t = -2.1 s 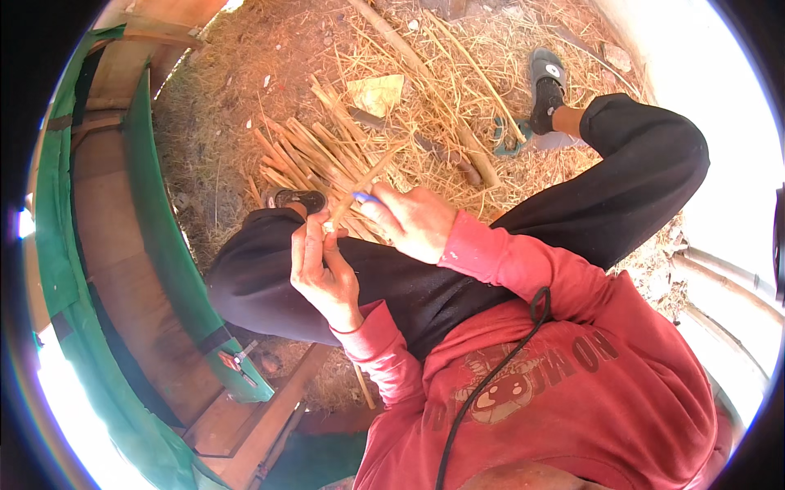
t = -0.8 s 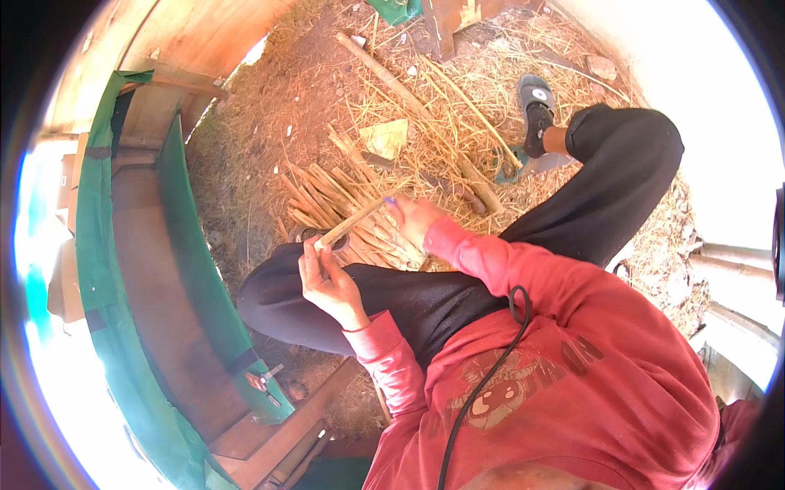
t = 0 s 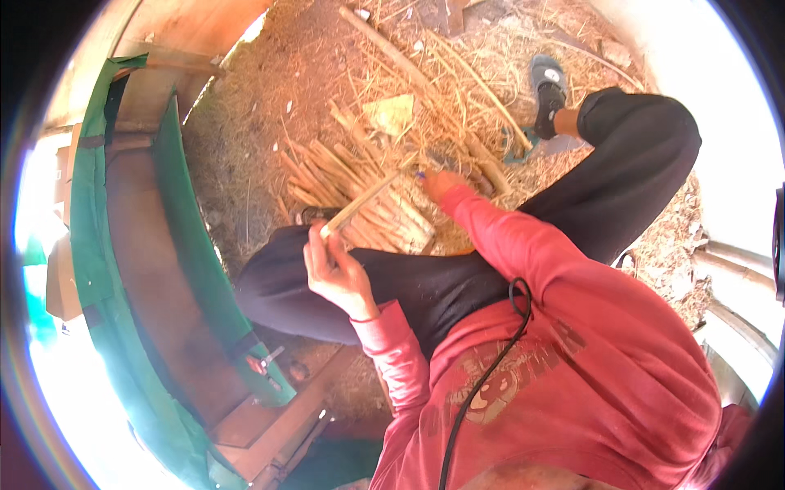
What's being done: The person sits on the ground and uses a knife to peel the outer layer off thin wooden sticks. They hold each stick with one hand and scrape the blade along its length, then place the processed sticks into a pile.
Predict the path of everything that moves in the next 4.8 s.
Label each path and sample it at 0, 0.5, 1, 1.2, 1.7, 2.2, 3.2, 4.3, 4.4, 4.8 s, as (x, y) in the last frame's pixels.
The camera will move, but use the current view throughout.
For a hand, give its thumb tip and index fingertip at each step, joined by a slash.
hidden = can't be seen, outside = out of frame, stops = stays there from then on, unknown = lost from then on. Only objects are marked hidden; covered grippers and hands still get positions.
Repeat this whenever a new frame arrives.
split bamboo stick: (365, 197) (353, 195) (354, 193) (356, 185) (313, 103) (312, 99) (316, 106) (304, 92) (301, 95) (309, 95)
small blue-handled knife: (421, 175) (407, 171) (463, 225) stops
long dark machete: (429, 154) (429, 154) (429, 154) (429, 154) (420, 155) (426, 135) (326, 156) (369, 125) (347, 123) (298, 114)
left hand: (327, 233)/(317, 223) (316, 229)/(310, 219) (318, 226)/(310, 220) (326, 211)/(317, 206) (269, 104)/(259, 100) (268, 88)/(258, 80) (274, 101)/(261, 93) (265, 92)/(255, 81) (262, 95)/(252, 84) (270, 81)/(256, 65)
right hand: (407, 180)/(414, 177) (403, 172)/(414, 191) (451, 209)/(463, 200) (463, 177)/(474, 178) (471, 184)/(478, 173) (515, 149)/(524, 137) (427, 160)/(438, 150) (430, 153)/(457, 151) (426, 136)/(448, 159) (418, 117)/(440, 146)

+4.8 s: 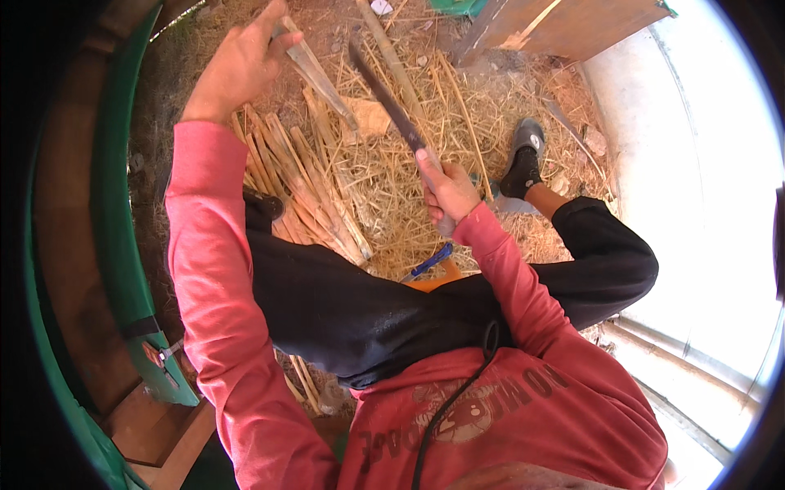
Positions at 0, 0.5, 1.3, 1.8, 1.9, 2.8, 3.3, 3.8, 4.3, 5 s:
split bamboo stick: (318, 73) (307, 97) (317, 72) (302, 89) (301, 86) (297, 88) (292, 100) (308, 85) (285, 106) (293, 102)
long dark machete: (401, 125) (405, 191) (416, 116) (405, 107) (415, 115) (391, 156) (386, 169) (403, 114) (355, 133) (368, 147)
left hand: (286, 37)/(279, 10) (275, 49)/(264, 39) (279, 46)/(261, 22) (270, 47)/(252, 42) (268, 43)/(251, 39) (267, 48)/(252, 41) (258, 60)/(237, 54) (270, 45)/(257, 47) (239, 81)/(229, 83) (251, 76)/(239, 72)
right hand: (421, 149)/(428, 184) (388, 210)/(408, 212) (394, 162)/(396, 170) (397, 154)/(398, 173) (396, 157)/(393, 173) (387, 173)/(399, 193) (389, 183)/(403, 207) (394, 167)/(393, 177) (379, 166)/(384, 183) (383, 175)/(389, 187)

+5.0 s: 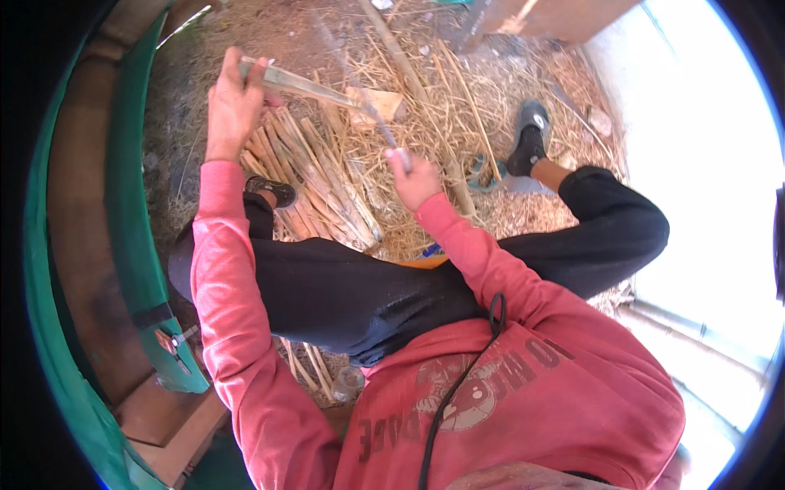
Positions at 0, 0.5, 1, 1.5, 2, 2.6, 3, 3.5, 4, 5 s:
split bamboo stick: (300, 86) (294, 89) (310, 81) (316, 75) (311, 73) (321, 70) (320, 71) (316, 72) (310, 78) (319, 154)
small blue-handled knife: (430, 250) (430, 250) (430, 250) (430, 250) (430, 250) (430, 250) (430, 250) (430, 250) (430, 250) (417, 205)
long dark machete: (365, 104) (354, 100) (366, 102) (375, 121) (382, 119) (372, 109) (397, 139) (430, 137) stops
left hand: (261, 63)/(250, 62) (259, 58)/(244, 64) (263, 64)/(249, 66) (278, 51)/(265, 59) (275, 45)/(260, 54) (291, 40)/(276, 48) (289, 43)/(274, 47) (294, 50)/(276, 48) (286, 60)/(267, 53) (291, 170)/(282, 173)
right hand: (389, 153)/(397, 166) (381, 167)/(387, 171) (384, 156)/(388, 162) (390, 151)/(394, 168) (394, 151)/(394, 171) (389, 143)/(390, 163) (420, 161)/(429, 175) (392, 223)/(393, 221) (442, 242)/(441, 239) (434, 219)/(430, 203)

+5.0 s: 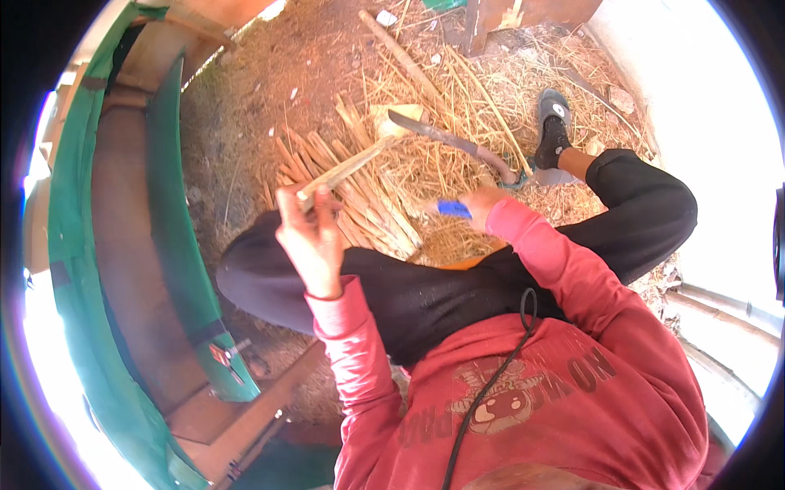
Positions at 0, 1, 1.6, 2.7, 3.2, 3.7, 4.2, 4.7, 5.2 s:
split bamboo stick: (343, 170) (361, 189) (371, 186) (375, 181) (378, 184) (380, 177) (369, 180) stops
small blue-handled knife: (450, 208) (356, 222) (424, 180) (382, 193) (389, 188) (487, 163) (400, 168) (446, 145) (387, 193)
left hand: (320, 187)/(313, 191) (331, 230)/(320, 226) (343, 222)/(334, 216) (343, 220)/(341, 214) (345, 223)/(340, 216) (342, 218)/(334, 208) (333, 221)/(324, 212) (327, 225)/(320, 215) (335, 232)/(329, 214)
right hand: (468, 220)/(463, 205) (364, 239)/(368, 223) (418, 188)/(422, 178) (385, 210)/(383, 193) (393, 202)/(396, 193) (476, 163)/(478, 159) (397, 173)/(410, 175) (444, 149)/(450, 154) (385, 201)/(394, 196)

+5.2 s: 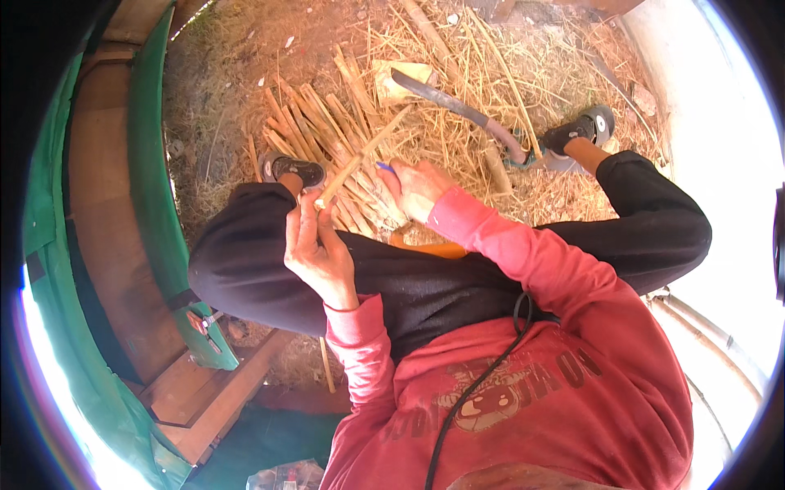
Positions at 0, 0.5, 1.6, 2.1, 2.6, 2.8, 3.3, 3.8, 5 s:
small blue-handled knife: (383, 167) (365, 174) (425, 126) (389, 154) (389, 144) (461, 135) (364, 172) (380, 149) (380, 152)
right hand: (379, 174)/(390, 169) (364, 182)/(377, 173) (421, 135)/(424, 131) (383, 160)/(395, 158) (393, 160)/(400, 156) (460, 144)/(466, 145) (360, 181)/(372, 172) (376, 152)/(389, 147) (380, 161)/(385, 151)

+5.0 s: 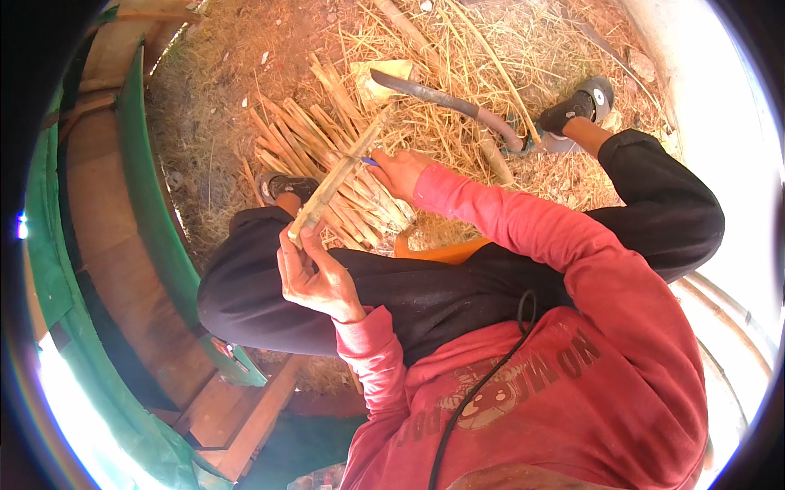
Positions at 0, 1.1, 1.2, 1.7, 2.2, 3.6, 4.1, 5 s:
small blue-handled knife: (368, 160) (438, 120) (442, 118) (392, 135) (384, 121) (359, 169) (395, 147) (374, 166)
left hand: (303, 230)/(288, 221) (313, 230)/(298, 224) (311, 225)/(301, 218) (303, 230)/(291, 221) (301, 220)/(293, 214) (309, 223)/(301, 212) stops
right hand: (369, 171)/(373, 158) (408, 131)/(413, 123) (438, 121)/(443, 118) (390, 141)/(399, 136) (388, 119)/(391, 114) (366, 182)/(370, 168) (395, 158)/(399, 150) (373, 182)/(380, 173)

